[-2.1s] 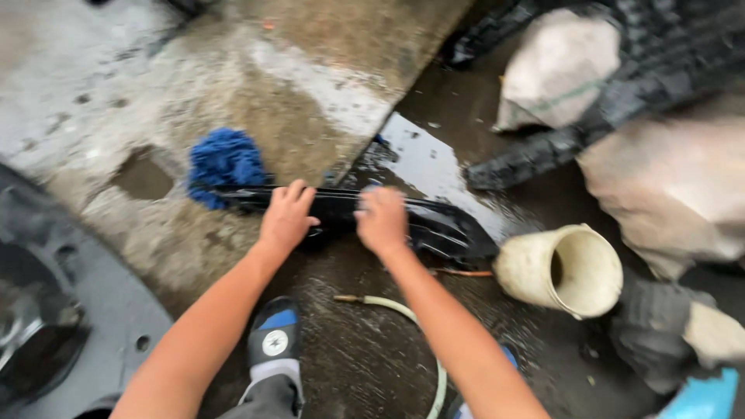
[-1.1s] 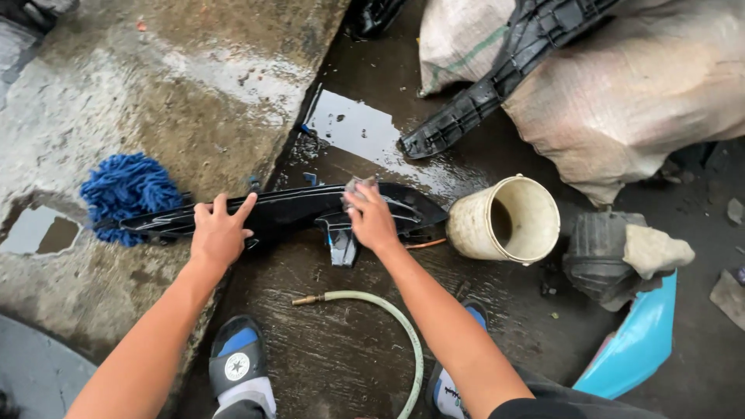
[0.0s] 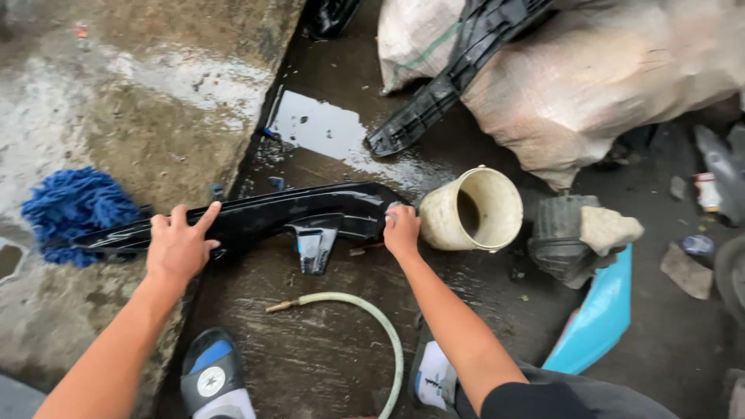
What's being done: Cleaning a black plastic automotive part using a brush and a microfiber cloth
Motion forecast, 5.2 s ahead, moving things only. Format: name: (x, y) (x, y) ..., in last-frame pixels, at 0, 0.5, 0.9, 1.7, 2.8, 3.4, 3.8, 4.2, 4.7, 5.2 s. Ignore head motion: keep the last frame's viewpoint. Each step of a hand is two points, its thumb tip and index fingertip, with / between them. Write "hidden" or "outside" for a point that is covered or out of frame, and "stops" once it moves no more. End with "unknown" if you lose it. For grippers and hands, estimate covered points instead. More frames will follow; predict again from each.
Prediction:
long glossy black plastic panel: (265, 218) (260, 215) (259, 218) stops
small pinkish-grey cloth: (393, 209) (381, 196) (361, 193) (351, 192) (357, 190) (387, 206) (349, 219) (309, 215) (294, 230) (279, 233)
right hand: (387, 218)/(387, 213) (380, 196)/(379, 186) (358, 194)/(354, 186) (346, 196)/(345, 188) (352, 194)/(354, 185) (380, 214)/(387, 199) (344, 236)/(342, 221) (306, 242)/(299, 222) (296, 251)/(287, 241) (282, 255)/(281, 253)

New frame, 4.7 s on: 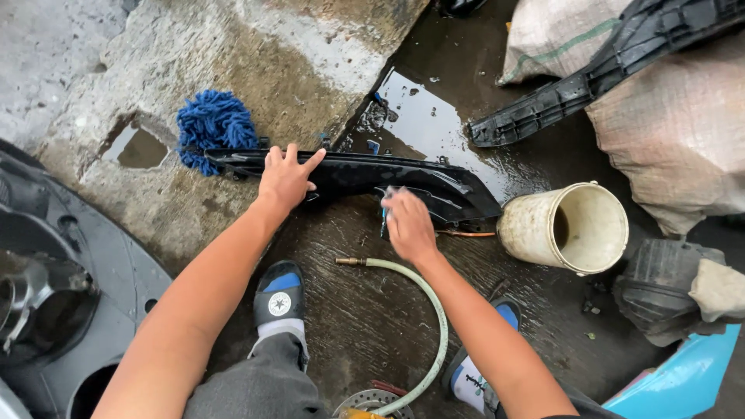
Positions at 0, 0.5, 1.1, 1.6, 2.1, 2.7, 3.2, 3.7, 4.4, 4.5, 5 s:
long glossy black plastic panel: (352, 175) (357, 176) (348, 175) (354, 179) (329, 177) (340, 175) (343, 169) (350, 182) (351, 202) (353, 207) (347, 205)
small pinkish-grey cloth: (392, 194) (375, 194) (393, 175) (286, 173) (339, 175) (322, 166) (436, 167) (440, 176) (505, 195) (516, 198) (581, 218)
left hand: (313, 188)/(321, 152) (314, 190)/(322, 153) (267, 194)/(268, 159) (269, 190)/(263, 162) (270, 189)/(265, 164) (283, 191)/(263, 155) (291, 188)/(285, 144) (299, 183)/(296, 161) (296, 203)/(301, 199) (294, 206)/(298, 203) (289, 208)/(294, 205)
right hand: (389, 214)/(382, 203) (373, 215)/(372, 212) (392, 183)/(390, 165) (287, 185)/(279, 163) (337, 186)/(336, 163) (321, 177)/(321, 157) (428, 171)/(441, 160) (426, 187)/(435, 175) (420, 235)/(421, 218) (418, 237)/(421, 224) (578, 210)/(589, 201)

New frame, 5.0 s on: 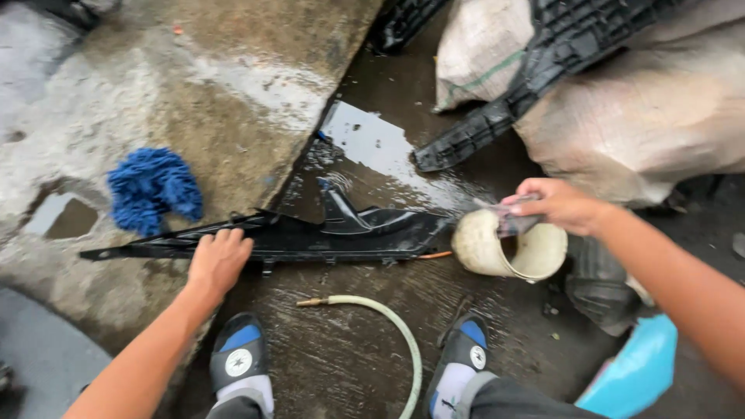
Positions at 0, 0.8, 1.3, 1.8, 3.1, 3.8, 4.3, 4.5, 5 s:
long glossy black plastic panel: (297, 239) (292, 245) (316, 250) (309, 248) stops
small pinkish-grey cloth: (512, 216) hidden hidden (519, 189) (332, 204) (332, 200) (327, 204) (335, 225) (330, 238)
left hand: (236, 252)/(242, 249) (286, 235)/(294, 219) (300, 257)/(309, 226) (292, 250)/(311, 225) (278, 271)/(304, 227) stops
right hand: (508, 210)/(516, 200) (469, 226)/(477, 215) (473, 226)/(471, 216) (538, 184)/(518, 168) (335, 228)/(332, 208) (331, 215)/(330, 197) (331, 221)/(322, 204) (340, 240)/(331, 223) (331, 248)/(327, 234)

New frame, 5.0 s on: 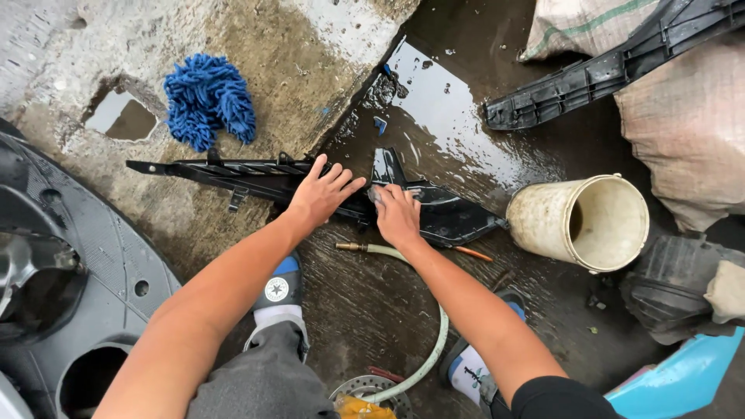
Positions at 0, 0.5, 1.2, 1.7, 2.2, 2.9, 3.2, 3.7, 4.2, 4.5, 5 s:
small pinkish-grey cloth: (378, 194) (402, 200) (434, 186) (442, 200) (425, 210) (443, 204) (441, 221) (384, 217) (419, 229) (454, 233) (417, 234)
right hand: (377, 205)/(376, 189) (399, 207)/(400, 197) (430, 190)/(434, 182) (443, 202)/(447, 192) (425, 219)/(426, 207) (453, 216)/(449, 206) (450, 232)/(442, 230) (394, 229)/(390, 223) (435, 234)/(429, 235) (470, 250)/(463, 238) (421, 252)/(418, 238)

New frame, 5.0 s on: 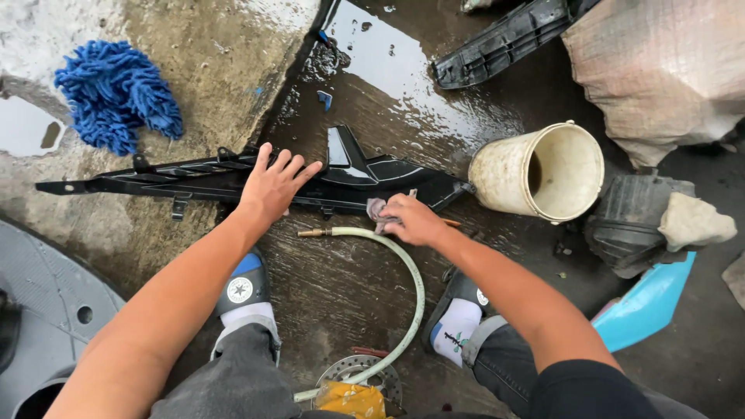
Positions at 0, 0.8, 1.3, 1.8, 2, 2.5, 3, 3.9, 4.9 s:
small pinkish-grey cloth: (380, 212) (401, 191) (406, 199) (453, 171) (424, 179) (434, 174) (339, 197) (252, 199) (286, 190)
left hand: (281, 214)/(316, 159) (284, 214)/(316, 160) (286, 216)/(319, 163) (290, 213)/(320, 162) (289, 213)/(319, 162) (286, 212)/(317, 159) (284, 215)/(317, 159) (215, 214)/(204, 172) (210, 219)/(201, 174)
right hand: (386, 229)/(382, 216) (399, 203)/(399, 193) (409, 212)/(410, 199) (437, 192)/(451, 179) (425, 199)/(425, 186) (427, 199)/(437, 185) (357, 213)/(344, 205) (271, 219)/(255, 204) (282, 210)/(280, 188)

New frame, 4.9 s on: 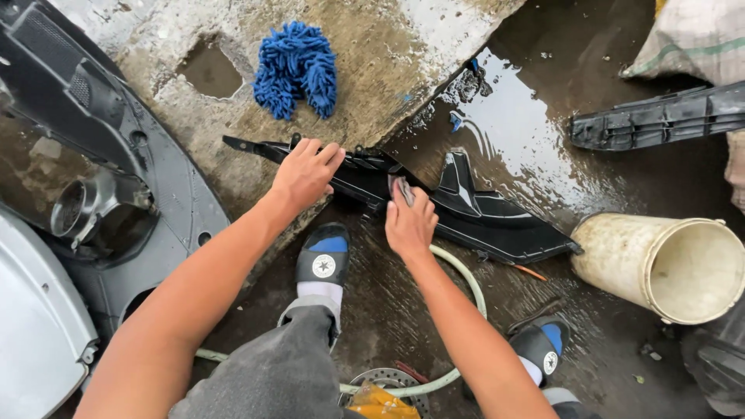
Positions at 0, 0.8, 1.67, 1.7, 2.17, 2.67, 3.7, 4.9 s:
long glossy black plastic panel: (413, 198) (423, 208) (437, 209) (436, 207) (400, 192) (393, 185) (418, 182) (383, 136)
small pinkish-grey cloth: (400, 189) (364, 173) (379, 165) (380, 165) (522, 225) (671, 266) (595, 169) (257, 97)
left hand: (328, 192)/(340, 150) (330, 192)/(337, 152) (332, 194)/(338, 152) (332, 194)/(338, 152) (340, 190)/(341, 155) (267, 156)/(266, 160) (271, 129)/(276, 121) (259, 110)/(264, 100)
right hand: (390, 206)/(395, 185) (361, 185)/(359, 170) (383, 173)/(378, 160) (385, 173)/(379, 163) (539, 212)/(521, 203) (680, 260)/(675, 243) (617, 170)/(602, 159) (255, 92)/(256, 99)

